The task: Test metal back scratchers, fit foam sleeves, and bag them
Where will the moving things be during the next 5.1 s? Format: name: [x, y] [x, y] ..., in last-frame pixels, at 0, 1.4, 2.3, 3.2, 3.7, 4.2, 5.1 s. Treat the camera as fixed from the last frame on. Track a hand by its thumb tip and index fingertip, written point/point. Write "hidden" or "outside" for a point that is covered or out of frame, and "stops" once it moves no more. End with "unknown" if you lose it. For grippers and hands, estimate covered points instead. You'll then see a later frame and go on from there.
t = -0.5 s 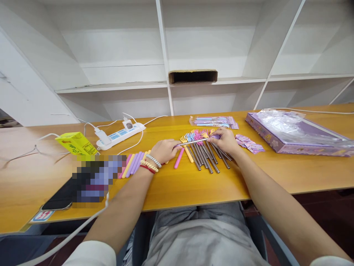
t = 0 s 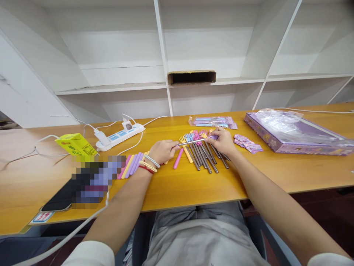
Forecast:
purple-claw telescopic metal back scratcher: [197, 140] [200, 139] [198, 143] [200, 145] [198, 146] [190, 141] [189, 131]
purple foam sleeve: [173, 146] [175, 145] [179, 147] [190, 149] [190, 148] [182, 142] [142, 137]
left hand: [179, 147]/[180, 146] [178, 148]/[179, 145] [184, 149]/[184, 147] [189, 152]/[190, 147] [188, 152]/[190, 146] [183, 144]/[183, 140] [164, 136]/[167, 134]
right hand: [206, 138]/[208, 137] [216, 134]/[218, 131] [205, 143]/[207, 142] [205, 145]/[206, 144] [203, 146]/[205, 144] [200, 142]/[203, 136] [224, 125]/[226, 123]

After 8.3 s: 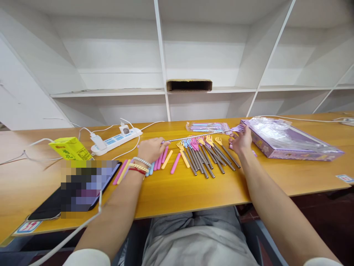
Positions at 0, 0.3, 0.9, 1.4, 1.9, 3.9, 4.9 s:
purple-claw telescopic metal back scratcher: [196, 136] [186, 138] [183, 145] [183, 147] [186, 135] [191, 140] [186, 148]
purple foam sleeve: hidden [144, 148] [169, 148] [168, 148] hidden hidden [179, 149]
left hand: [167, 143]/[161, 144] [174, 143]/[166, 145] [185, 148]/[176, 149] [185, 149]/[181, 148] [151, 135]/[147, 143] [137, 137]/[136, 140] [185, 147]/[176, 152]
right hand: [243, 124]/[235, 125] [215, 130]/[213, 128] [197, 141]/[196, 138] [195, 143]/[196, 144] [231, 126]/[232, 128] [260, 134]/[258, 134] [191, 149]/[193, 148]

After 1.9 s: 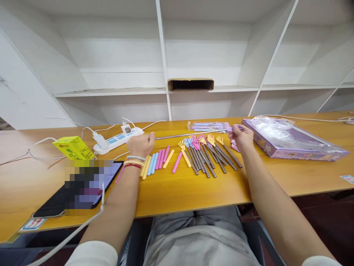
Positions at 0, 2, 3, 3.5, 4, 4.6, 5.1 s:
purple-claw telescopic metal back scratcher: [187, 134] [193, 139] [187, 147] [193, 142] [193, 142] [189, 138] [193, 140]
left hand: [152, 134]/[149, 142] [139, 136]/[138, 139] [186, 147]/[177, 151] [185, 148]/[178, 149] [185, 149]/[177, 151] [182, 146]/[176, 150] [184, 148]/[182, 148]
right hand: [232, 125]/[233, 127] [262, 133]/[260, 133] [193, 148]/[195, 147] [201, 142]/[202, 141] [204, 144]/[206, 142] [234, 141]/[238, 142] [213, 136]/[213, 133]

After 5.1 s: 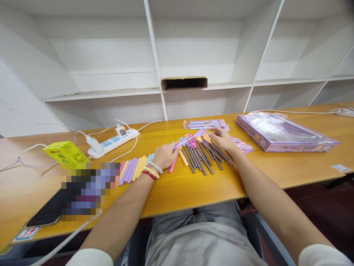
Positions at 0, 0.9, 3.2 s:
purple foam sleeve: [179, 145] [181, 149] [125, 142]
left hand: [180, 148]/[179, 148] [181, 151]/[181, 148] [113, 139]/[117, 144]
right hand: [208, 134]/[209, 131] [209, 140]/[206, 141] [259, 129]/[254, 126]

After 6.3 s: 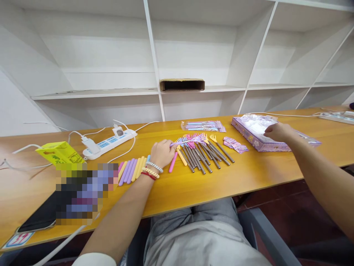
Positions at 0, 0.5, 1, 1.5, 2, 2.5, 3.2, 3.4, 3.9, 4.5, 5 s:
purple-claw telescopic metal back scratcher: [187, 141] [185, 142] [181, 129] [169, 132] [168, 131] [189, 136] [191, 136] [191, 136] [184, 136] [184, 142] [184, 143]
purple foam sleeve: [175, 144] [175, 145] [173, 139] [169, 142] [168, 142] [181, 149] [193, 143] [193, 144] [191, 142] [191, 144] [191, 146]
clear plastic bag: hidden [263, 131] [234, 123] [193, 114] [174, 131] [186, 133] [177, 139] [174, 141] [151, 142] stops
left hand: [176, 144]/[173, 147] [177, 145]/[174, 148] [173, 142]/[171, 142] [174, 136]/[174, 145] [179, 147]/[173, 148] [187, 152]/[185, 152] [174, 140]/[167, 138] [178, 144]/[171, 139] [172, 140]/[169, 138] [167, 140]/[165, 136] [167, 137]/[166, 137]
right hand: [264, 136]/[266, 134] [264, 130]/[269, 128] unknown

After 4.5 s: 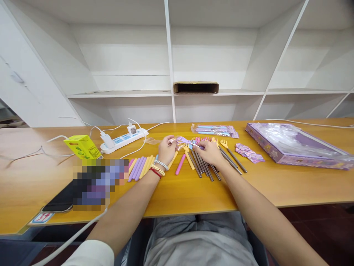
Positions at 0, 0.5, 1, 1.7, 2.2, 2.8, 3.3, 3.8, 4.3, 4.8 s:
purple-claw telescopic metal back scratcher: [193, 145] [193, 146] [192, 146] [191, 148] [191, 148] [190, 149] [190, 148] [189, 148] [187, 147] [176, 139]
purple foam sleeve: [201, 148] [201, 149] [199, 150] [198, 151] [198, 152] [196, 153] [197, 152] [196, 152] [195, 151] [187, 144]
clear plastic bag: [160, 142] [160, 142] [162, 142] [166, 136] [167, 137] [169, 139] [174, 137] [170, 138] [173, 138] [162, 135]
left hand: [177, 141]/[175, 137] [177, 138]/[176, 139] [178, 137]/[177, 138] [174, 136]/[167, 138] [175, 136]/[176, 138] [176, 135]/[179, 136] [180, 138]/[184, 138] [178, 136]/[181, 138] [180, 138]/[180, 140] [165, 132]/[166, 134]
right hand: [195, 146]/[197, 152] [194, 147]/[197, 153] [193, 148]/[197, 154] [191, 150]/[196, 155] [190, 150]/[195, 156] [189, 152]/[193, 157] [188, 151]/[193, 156] [187, 151]/[193, 157] [187, 152]/[193, 157] [192, 148]/[196, 154]

